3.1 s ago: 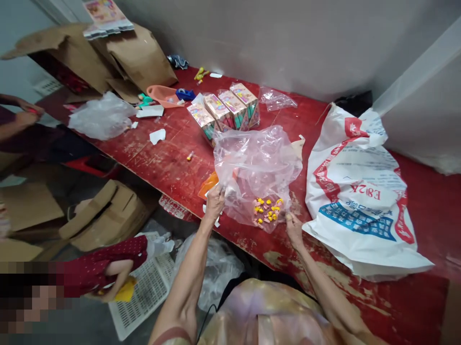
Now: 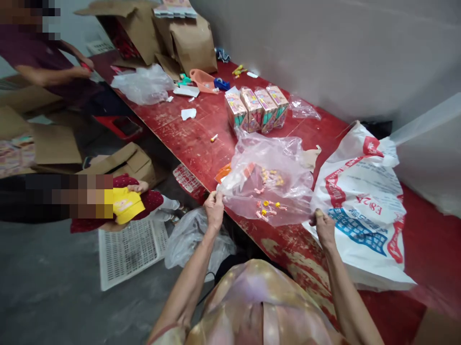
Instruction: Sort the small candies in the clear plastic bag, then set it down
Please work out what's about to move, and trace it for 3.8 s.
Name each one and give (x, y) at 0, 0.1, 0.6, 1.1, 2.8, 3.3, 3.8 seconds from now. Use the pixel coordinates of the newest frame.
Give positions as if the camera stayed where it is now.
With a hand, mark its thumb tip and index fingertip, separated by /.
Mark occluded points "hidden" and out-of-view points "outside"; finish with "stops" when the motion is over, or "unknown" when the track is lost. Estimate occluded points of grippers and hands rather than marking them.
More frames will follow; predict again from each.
left hand: (220, 192)/(223, 197) (221, 197)/(224, 202) (243, 225)/(236, 221) (251, 215)/(253, 218) (257, 241)/(252, 241) (253, 242)/(256, 245) (253, 242)/(255, 246)
right hand: (317, 209)/(311, 217) (312, 215)/(308, 222) (298, 236)/(297, 239) (297, 221)/(296, 223) (289, 245)/(292, 255) (262, 240)/(264, 237) (270, 227)/(274, 227)

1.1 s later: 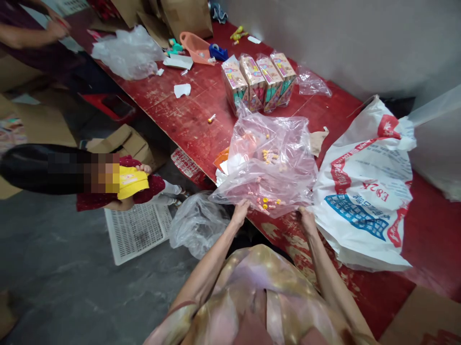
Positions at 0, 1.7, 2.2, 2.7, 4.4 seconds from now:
left hand: (251, 201)/(252, 204) (256, 226)/(252, 226) (253, 227)/(255, 230) stops
right hand: (298, 208)/(297, 209) (288, 230)/(291, 239) (261, 225)/(264, 222) (269, 212)/(274, 212) unknown

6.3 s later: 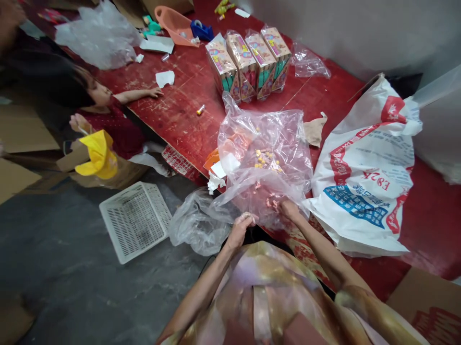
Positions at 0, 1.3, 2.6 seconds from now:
clear plastic bag with small candies: (264, 167) (265, 171) (271, 174)
left hand: (253, 218)/(254, 223) (252, 220)/(256, 223) (241, 199)/(240, 207)
right hand: (277, 207)/(283, 207) (275, 202)/(274, 202) (338, 133)/(335, 138)

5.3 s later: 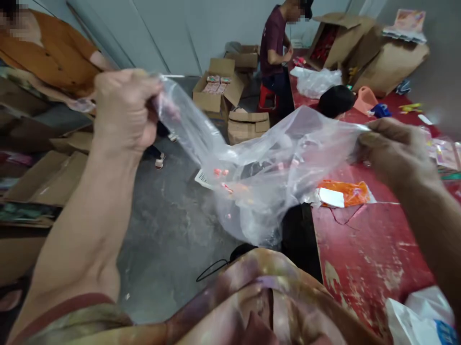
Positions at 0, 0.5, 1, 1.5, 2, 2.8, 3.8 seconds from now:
clear plastic bag with small candies: (256, 174) (221, 198) (211, 202) (241, 211) (244, 205) (243, 208) (289, 207)
left hand: (153, 76)/(144, 91) (147, 150)/(146, 155) (171, 171)/(172, 177) (231, 197)/(229, 201) (240, 185)/(240, 187) (225, 223)/(224, 226) (286, 220)/(282, 222)

